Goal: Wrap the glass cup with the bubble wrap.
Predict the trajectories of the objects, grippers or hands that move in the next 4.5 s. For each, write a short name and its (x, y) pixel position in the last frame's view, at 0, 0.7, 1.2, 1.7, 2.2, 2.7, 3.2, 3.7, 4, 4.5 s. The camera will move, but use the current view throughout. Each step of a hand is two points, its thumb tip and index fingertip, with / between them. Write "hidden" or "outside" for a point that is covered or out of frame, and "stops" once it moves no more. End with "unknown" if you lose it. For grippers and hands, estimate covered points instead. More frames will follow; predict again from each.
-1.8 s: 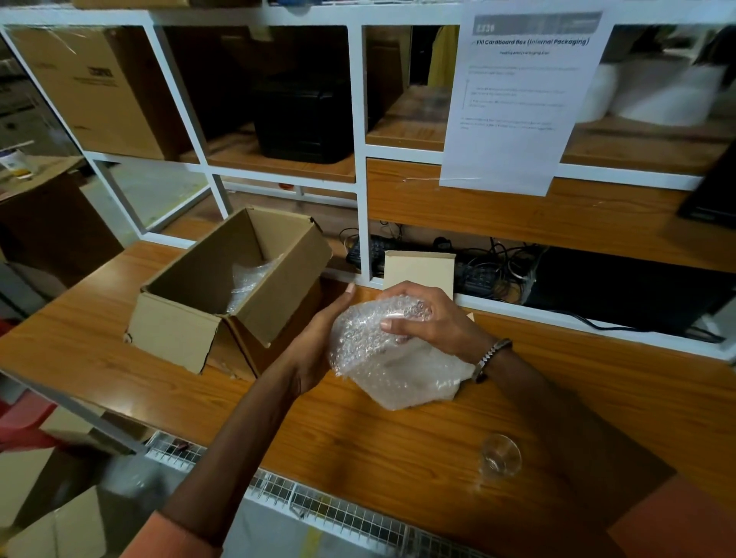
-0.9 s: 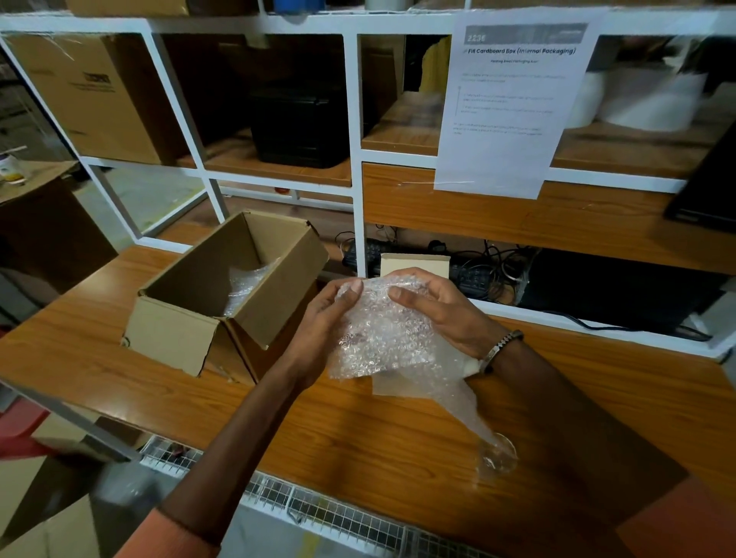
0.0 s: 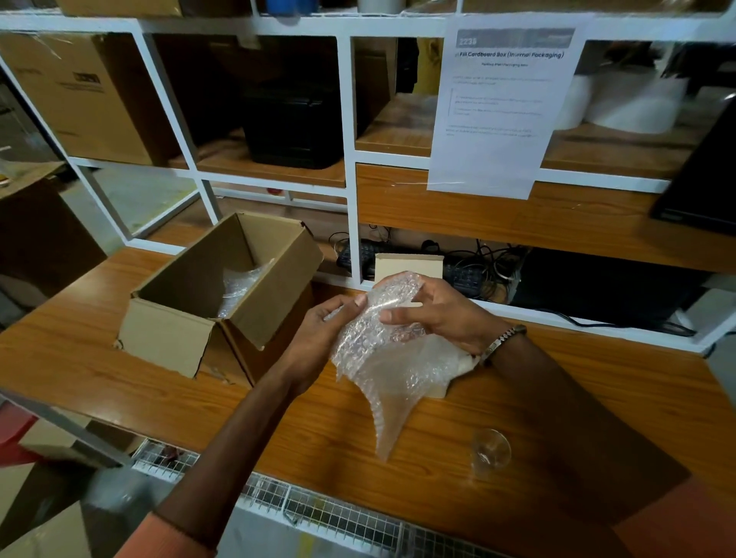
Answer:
bubble-wrapped glass cup: (379, 320) (376, 315) (377, 319) (384, 313) (385, 305) (396, 308) (401, 305) (396, 306) (400, 305) (397, 316)
left hand: (365, 300)/(373, 309) (373, 331)/(364, 287) (366, 308)/(374, 306) (378, 318)/(375, 286) (371, 288)/(381, 294) (388, 305)/(388, 286) (392, 284)/(401, 288) (395, 312)/(392, 288) (381, 289)/(388, 285) (387, 287)/(401, 296)
right hand: (384, 318)/(380, 292) (381, 315)/(377, 291) (383, 312)/(374, 290) (386, 292)/(379, 289) (381, 311)/(384, 286) (395, 269)/(390, 289) (392, 282)/(394, 281) (384, 287)/(387, 297) (388, 288)/(395, 289) (387, 288)/(390, 289)

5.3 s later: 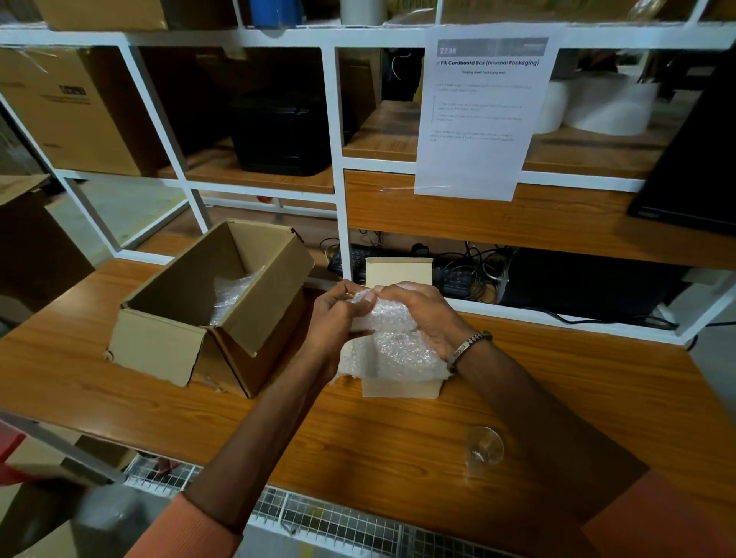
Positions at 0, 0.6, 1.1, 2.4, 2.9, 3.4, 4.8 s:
bubble-wrapped glass cup: (386, 315) (401, 306) (408, 323) (354, 318) (370, 311) (395, 336) (386, 353)
left hand: (372, 299)/(372, 299) (380, 279)/(392, 297) (396, 327)/(392, 305) (361, 340)/(352, 296) (380, 327)/(368, 289) (361, 321)/(332, 305) (450, 360)/(456, 357)
right hand: (376, 290)/(375, 298) (397, 278)/(396, 277) (409, 293)/(402, 303) (349, 340)/(362, 285) (368, 327)/(377, 293) (381, 321)/(400, 312) (472, 398)/(473, 389)

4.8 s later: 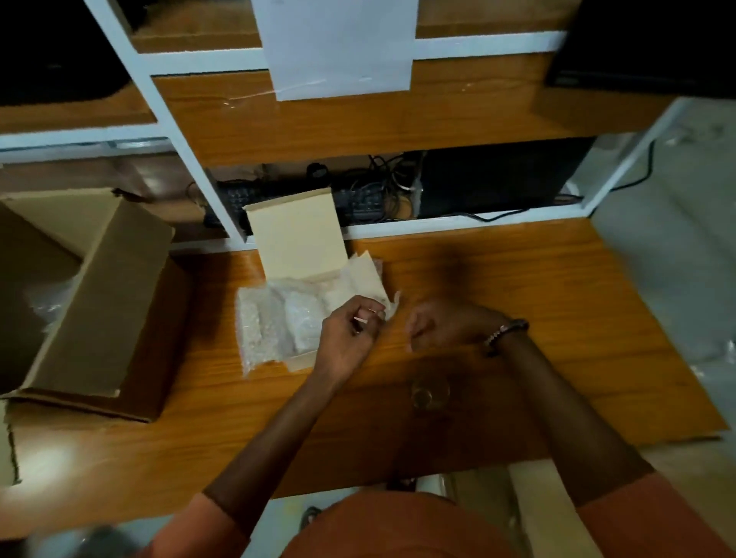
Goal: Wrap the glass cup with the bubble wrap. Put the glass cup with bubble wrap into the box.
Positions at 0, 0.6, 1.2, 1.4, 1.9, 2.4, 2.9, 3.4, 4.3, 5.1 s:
clear glass cup: (430, 394) (349, 354) (212, 336) (153, 335) outside outside outside (111, 197) (179, 198) (145, 202)
bubble wrap sheet: (52, 301) (52, 301) (52, 301) (52, 301) (58, 324) (81, 329) outside (199, 193) (257, 201) (268, 158)
left hand: (377, 315)/(383, 311) (325, 309)/(343, 327) (191, 320)/(203, 303) (122, 318)/(150, 296) outside outside outside (66, 150)/(136, 157) (162, 156)/(214, 154) (132, 163)/(187, 162)
right hand: (409, 350)/(408, 337) (349, 336)/(341, 332) (208, 292)/(211, 297) (180, 271)/(184, 272) (46, 285)/(40, 276) (52, 314)/(63, 305) outside (178, 143)/(150, 160) (227, 161)/(215, 159) (274, 82)/(271, 44)

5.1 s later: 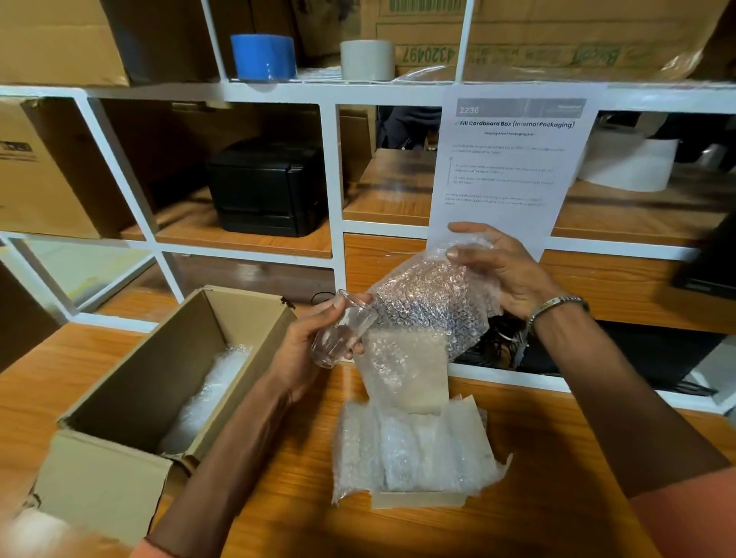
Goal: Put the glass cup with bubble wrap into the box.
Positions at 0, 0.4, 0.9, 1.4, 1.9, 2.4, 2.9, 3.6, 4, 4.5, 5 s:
clear glass cup: (343, 330) (363, 319) (372, 325) (370, 346) (393, 339) (418, 349) (407, 354) (405, 353) (401, 348) (411, 339) hidden
bubble wrap sheet: (425, 308) (413, 313) (408, 318) (382, 362) (406, 361) (432, 368) (419, 382) (415, 383) (416, 379) (415, 372) (404, 371)
left hand: (343, 301)/(371, 303) (364, 293)/(358, 284) (367, 294)/(379, 294) (364, 313)/(384, 316) (380, 308)/(390, 295) (410, 335)/(407, 361) (403, 333)/(404, 346) (416, 343)/(405, 344) (409, 345)/(401, 345) (404, 328)/(407, 340) (392, 322)/(386, 337)
right hand: (450, 261)/(447, 233) (407, 280)/(408, 252) (417, 302)/(399, 287) (372, 327)/(372, 312) (395, 320)/(387, 314) (431, 325)/(428, 314) (403, 331)/(421, 294) (416, 329)/(409, 321) (414, 326)/(412, 322) (411, 331)/(425, 311) (406, 330)/(409, 296)

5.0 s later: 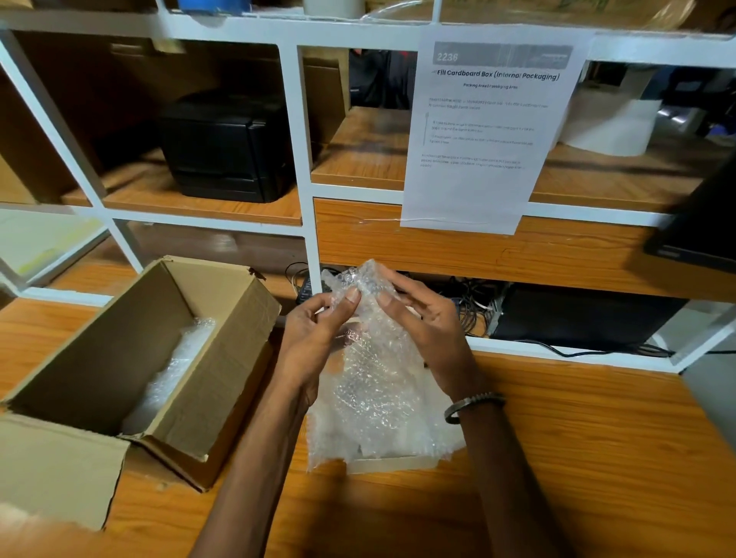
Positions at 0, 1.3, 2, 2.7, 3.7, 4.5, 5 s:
bubble wrap sheet: (374, 343) (370, 334) (383, 349) (389, 344) (377, 320) (376, 321) (385, 338)
left hand: (362, 292)/(357, 308) (360, 303)/(356, 291) (361, 324)/(361, 305) (369, 326)/(371, 329) (360, 315)/(351, 294) (354, 304)/(362, 311) (370, 327)/(369, 326)
right hand: (376, 301)/(380, 265) (387, 291)/(387, 259) (376, 346)/(374, 284) (406, 348)/(406, 289) (391, 316)/(387, 283) (365, 340)/(368, 287) (368, 343)/(381, 304)

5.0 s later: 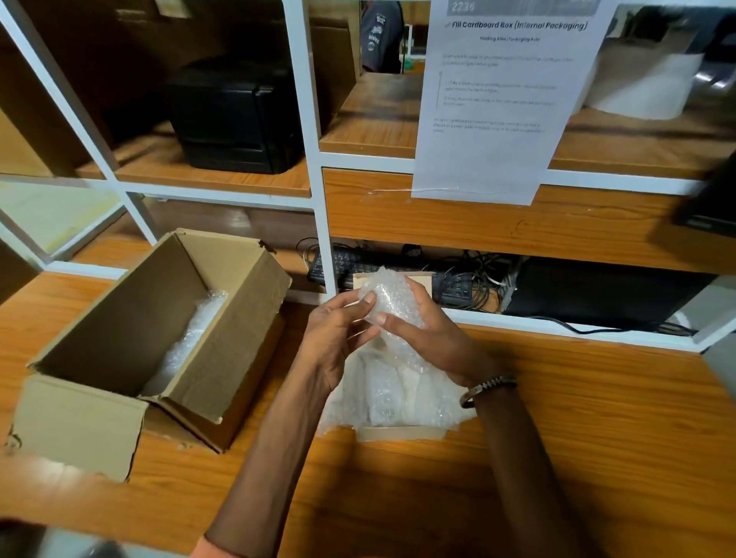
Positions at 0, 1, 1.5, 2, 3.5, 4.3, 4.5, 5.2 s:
bubble wrap sheet: (393, 308) (407, 330) (432, 365) (405, 385) (404, 386) (407, 385) (415, 387) (426, 387)
left hand: (378, 297)/(377, 296) (399, 322)/(393, 327) (389, 398)/(382, 368) (389, 420)/(384, 368) (382, 408)/(380, 354) (380, 412)/(391, 349) (382, 418)/(420, 363) (399, 399)/(395, 354)
right hand: (376, 312)/(390, 275) (396, 346)/(408, 317) (412, 355)/(432, 345) (396, 385)/(424, 354) (411, 401)/(405, 370) (431, 407)/(423, 360) (444, 404)/(428, 366) (455, 407)/(458, 387)

